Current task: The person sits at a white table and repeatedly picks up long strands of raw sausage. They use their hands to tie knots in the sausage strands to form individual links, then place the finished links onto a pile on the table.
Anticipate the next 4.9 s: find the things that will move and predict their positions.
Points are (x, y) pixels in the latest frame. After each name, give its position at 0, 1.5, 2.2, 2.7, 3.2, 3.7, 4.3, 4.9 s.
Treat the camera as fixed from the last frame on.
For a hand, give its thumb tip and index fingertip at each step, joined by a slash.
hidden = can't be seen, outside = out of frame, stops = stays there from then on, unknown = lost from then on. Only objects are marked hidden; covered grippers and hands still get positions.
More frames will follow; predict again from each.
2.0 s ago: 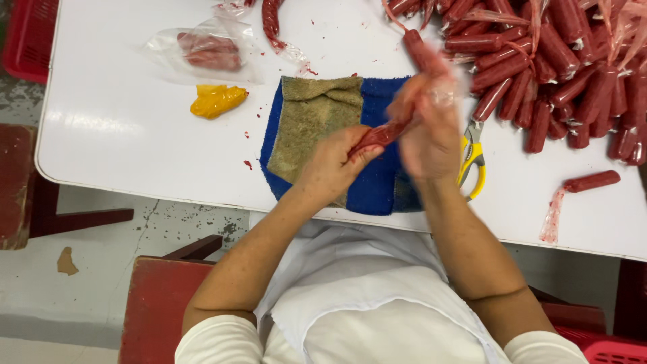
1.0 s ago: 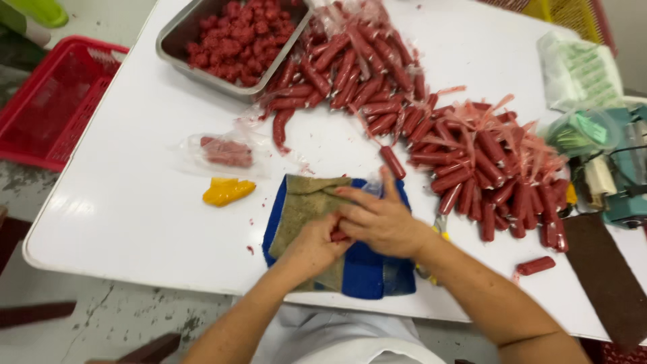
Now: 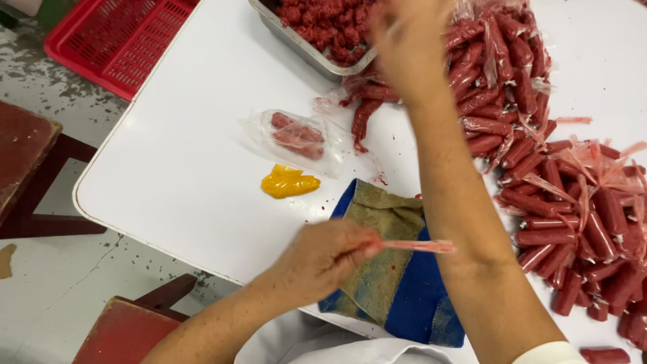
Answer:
red sausage in clear casing: (359, 248) (393, 346) (412, 327) (423, 297) (445, 312) (646, 229) hidden hidden
red sausage in clear casing: (361, 120) (361, 120) (361, 120) (361, 120) (361, 120) (375, 112) (478, 249) (437, 302)
left hand: (372, 248)/(379, 247) (402, 329)/(406, 330) (430, 308)/(423, 320) (431, 310)/(426, 288) (453, 309)/(457, 306) (365, 159)/(395, 144) (504, 257)/(516, 214) (446, 315)/(442, 299)

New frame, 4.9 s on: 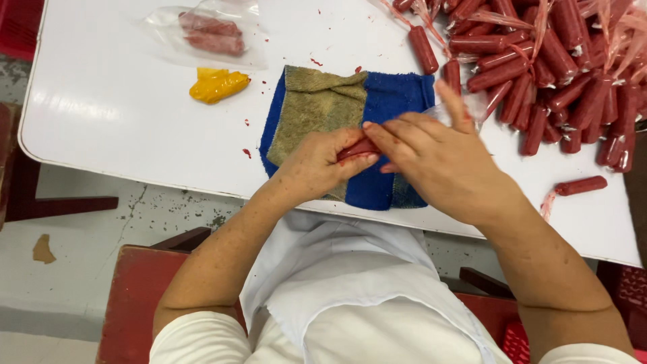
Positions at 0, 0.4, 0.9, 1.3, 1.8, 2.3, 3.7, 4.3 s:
red sausage in clear casing: (359, 150) (334, 152) (322, 157) (298, 107) (229, 70) (315, 85) (365, 121) (383, 163)
left hand: (372, 162)/(372, 151) (363, 163)/(352, 163) (342, 177)/(352, 174) (355, 127)/(347, 81) (272, 101)/(283, 94) (321, 95)/(327, 83) (367, 154)/(372, 172) (389, 184)/(376, 163)
right hand: (392, 157)/(374, 125) (383, 135)/(375, 145) (373, 123)/(376, 132) (367, 90)/(337, 78) outside (330, 109)/(311, 109) (378, 152)/(378, 158) (381, 167)/(375, 169)

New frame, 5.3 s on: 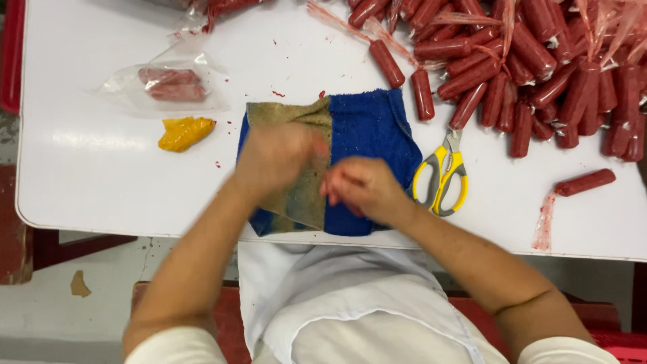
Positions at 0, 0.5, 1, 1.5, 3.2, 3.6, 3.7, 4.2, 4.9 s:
red sausage in clear casing: (339, 190) outside outside hidden hidden hidden hidden hidden hidden
red sausage in clear casing: hidden outside (290, 46) (309, 170) (237, 167) (204, 169) (171, 137) (269, 189) (342, 261)
red sausage in clear casing: hidden hidden (337, 15) (310, 39) stops
left hand: (332, 150)/(338, 145) (389, 10)/outside (311, 35)/(302, 38) (316, 180)/(319, 147) (243, 160)/(250, 130) (214, 157)/(212, 157) (185, 131)/(192, 127) (269, 188)/(274, 184) (327, 226)/(338, 223)
right hand: (330, 182)/(332, 189) (486, 55)/(497, 28) (396, 82)/(407, 47) (353, 93)/(330, 97) (278, 105)/(289, 105) outside (183, 38)/(137, 43) (297, 175)/(300, 177) (356, 236)/(351, 237)

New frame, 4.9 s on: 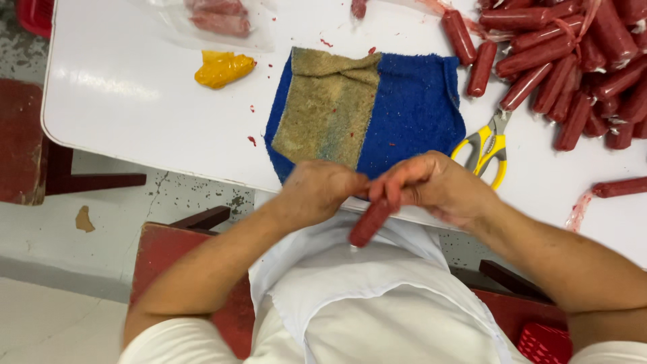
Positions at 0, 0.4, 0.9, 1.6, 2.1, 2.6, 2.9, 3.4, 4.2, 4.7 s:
red sausage in clear casing: (370, 221) (365, 120) (381, 153) (392, 160) hidden hidden hidden hidden hidden hidden
red sausage in clear casing: (359, 7) (359, 7) (359, 7) (359, 7) (359, 7) outside (357, 127) (355, 126) (381, 117) (362, 121)
left hand: (359, 184)/(369, 185) (379, 147)/(381, 162) (394, 166)/(379, 149) (399, 160)/(407, 161) outside outside (372, 90)/(378, 108) (339, 102)/(363, 64) (393, 130)/(391, 124) (356, 127)/(344, 120)
right hand: (392, 197)/(386, 197) (385, 142)/(382, 145) (391, 156)/(378, 152) (395, 154)/(385, 129) outside (394, 116)/(399, 69) (440, 43)/(407, 27) (417, 61)/(385, 79) (440, 78)/(429, 36) (356, 125)/(368, 112)

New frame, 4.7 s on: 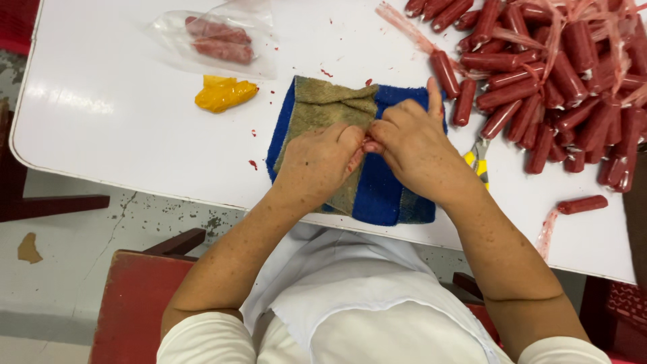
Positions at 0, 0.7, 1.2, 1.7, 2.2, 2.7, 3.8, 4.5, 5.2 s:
red sausage in clear casing: (366, 145) (313, 148) (294, 94) (271, 92) (320, 59) (276, 145) (369, 142) (401, 166) (406, 159)
small yellow wrapped tool: (224, 93) (224, 93) (224, 93) (224, 93) (224, 93) (224, 93) (224, 93) (240, 93) (376, 162)
left hand: (364, 151)/(353, 144) (331, 176)/(328, 159) (307, 101)/(308, 65) (275, 97)/(293, 76) (322, 39)/(332, 36) (246, 144)/(297, 129) (388, 170)/(392, 183) (246, 116)/(234, 73) (378, 165)/(383, 154)
right hand: (363, 148)/(374, 137) (359, 102)/(367, 121) (310, 86)/(302, 80) outside (335, 74)/(314, 86) (375, 160)/(385, 160) (390, 161)/(389, 163) (422, 161)/(423, 169) (425, 153)/(427, 155)

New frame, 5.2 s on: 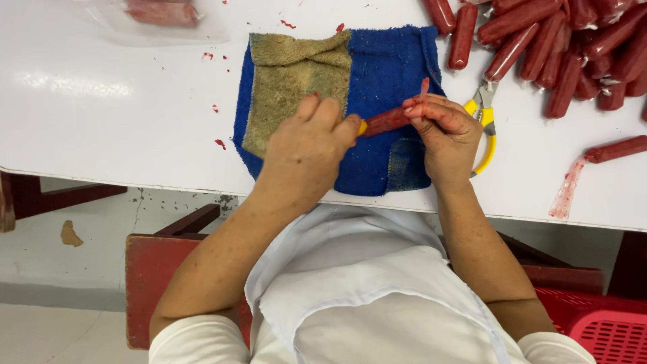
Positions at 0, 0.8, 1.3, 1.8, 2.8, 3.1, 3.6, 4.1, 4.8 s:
red sausage in clear casing: (387, 121) (383, 116) (387, 116) (379, 115) (381, 113) (383, 132) outside hidden hidden
red sausage in clear casing: hidden hidden hidden hidden hidden hidden outside outside (411, 135)
small yellow wrapped tool: (356, 127) (325, 142) (353, 138) (233, 73) stops
left hand: (349, 134)/(355, 120) (325, 153)/(321, 132) (351, 148)/(348, 128) (393, 154)/(404, 82) (388, 119)/(392, 106) (385, 126)/(397, 120) outside outside outside
right hand: (408, 111)/(412, 113) (410, 102)/(407, 97) (411, 98)/(407, 93) (386, 123)/(382, 115) (372, 115)/(397, 90) (368, 129)/(367, 123) outside (426, 62)/(421, 21) (495, 72)/(452, 104)

